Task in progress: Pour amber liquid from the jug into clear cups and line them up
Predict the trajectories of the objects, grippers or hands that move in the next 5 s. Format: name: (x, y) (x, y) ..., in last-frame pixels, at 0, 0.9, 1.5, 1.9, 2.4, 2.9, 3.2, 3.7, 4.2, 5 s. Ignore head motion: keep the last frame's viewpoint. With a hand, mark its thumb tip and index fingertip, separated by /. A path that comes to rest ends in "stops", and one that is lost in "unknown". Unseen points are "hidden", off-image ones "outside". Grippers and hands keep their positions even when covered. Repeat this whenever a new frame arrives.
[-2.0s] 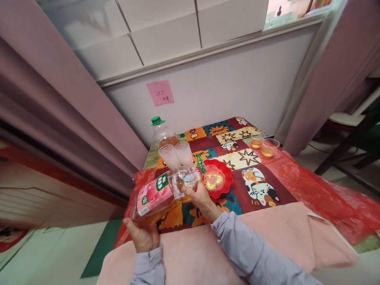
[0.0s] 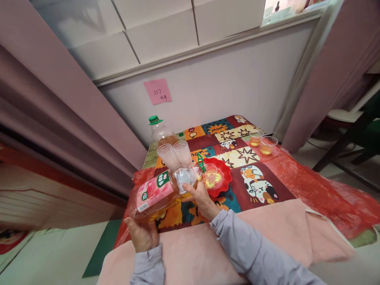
left hand: (124, 219)/(139, 193) (125, 218)/(139, 194) (125, 219)/(139, 197) (126, 218)/(140, 200) stops

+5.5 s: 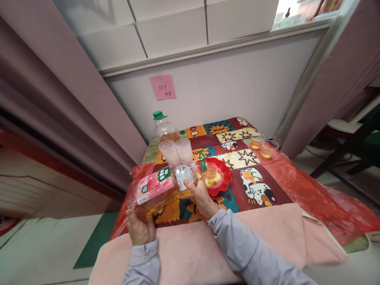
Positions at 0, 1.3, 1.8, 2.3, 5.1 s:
clear jug with pink label and green handle: (165, 188) (161, 184) (158, 184) (155, 185) hidden
clear plastic cup: (211, 174) (211, 174) (211, 174) (211, 171) (281, 163)
left hand: (126, 209)/(139, 192) (173, 205)/(145, 193) unknown
right hand: (183, 180)/(185, 171) (150, 196)/(170, 167) (197, 173)/(203, 155) (207, 173)/(212, 163) (180, 142)/(183, 141)

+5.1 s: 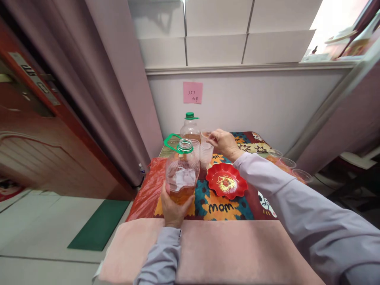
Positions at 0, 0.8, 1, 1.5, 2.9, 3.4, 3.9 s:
clear jug with pink label and green handle: hidden (187, 174) (189, 174) (190, 175) (199, 175) (192, 176) (190, 180)
clear plastic cup: (206, 148) (228, 177) (228, 177) (228, 178) hidden (231, 177) (231, 177)
right hand: (208, 141)/(210, 141) (232, 179)/(228, 174) (231, 179)/(228, 173) (230, 179)/(228, 173) (221, 168)/(216, 157) (222, 169)/(215, 159) (221, 170)/(213, 163)

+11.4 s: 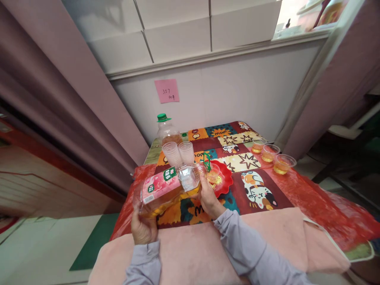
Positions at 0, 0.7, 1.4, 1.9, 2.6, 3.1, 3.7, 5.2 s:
clear plastic cup: (214, 175) (214, 175) (214, 175) (214, 175) (214, 175) hidden hidden (265, 164)
left hand: (138, 202)/(141, 191) (140, 201)/(141, 190) (139, 202)/(141, 190) (140, 201)/(142, 190) (130, 208)/(142, 191) (138, 205)/(151, 188) (176, 210)/(149, 195) (176, 204)/(144, 192)
right hand: (201, 172)/(192, 170) (201, 172)/(193, 170) (200, 172)/(195, 168) (200, 172)/(194, 168) (200, 172)/(191, 172) (193, 169)/(194, 165) (167, 179)/(180, 173) (259, 169)/(267, 160)

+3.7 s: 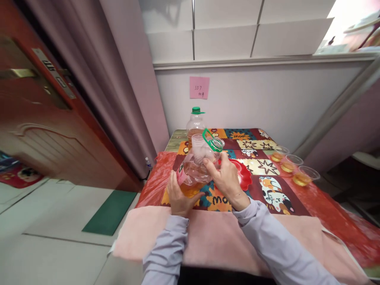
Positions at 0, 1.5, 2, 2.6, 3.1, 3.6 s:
clear jug with pink label and green handle: (197, 166) (190, 166) (191, 166) (187, 168) (185, 171) (184, 171)
clear plastic cup: hidden (290, 168) (318, 188) (322, 188) (321, 184) (321, 184)
left hand: (200, 191)/(176, 173) (199, 187)/(173, 170) (199, 184)/(176, 168) (197, 185)/(171, 170) (194, 187)/(168, 173) (192, 187)/(166, 174)
right hand: (204, 159)/(212, 158) (283, 171)/(291, 165) (311, 187)/(328, 184) (309, 182)/(339, 175) (219, 145)/(217, 144) (199, 142)/(197, 140)

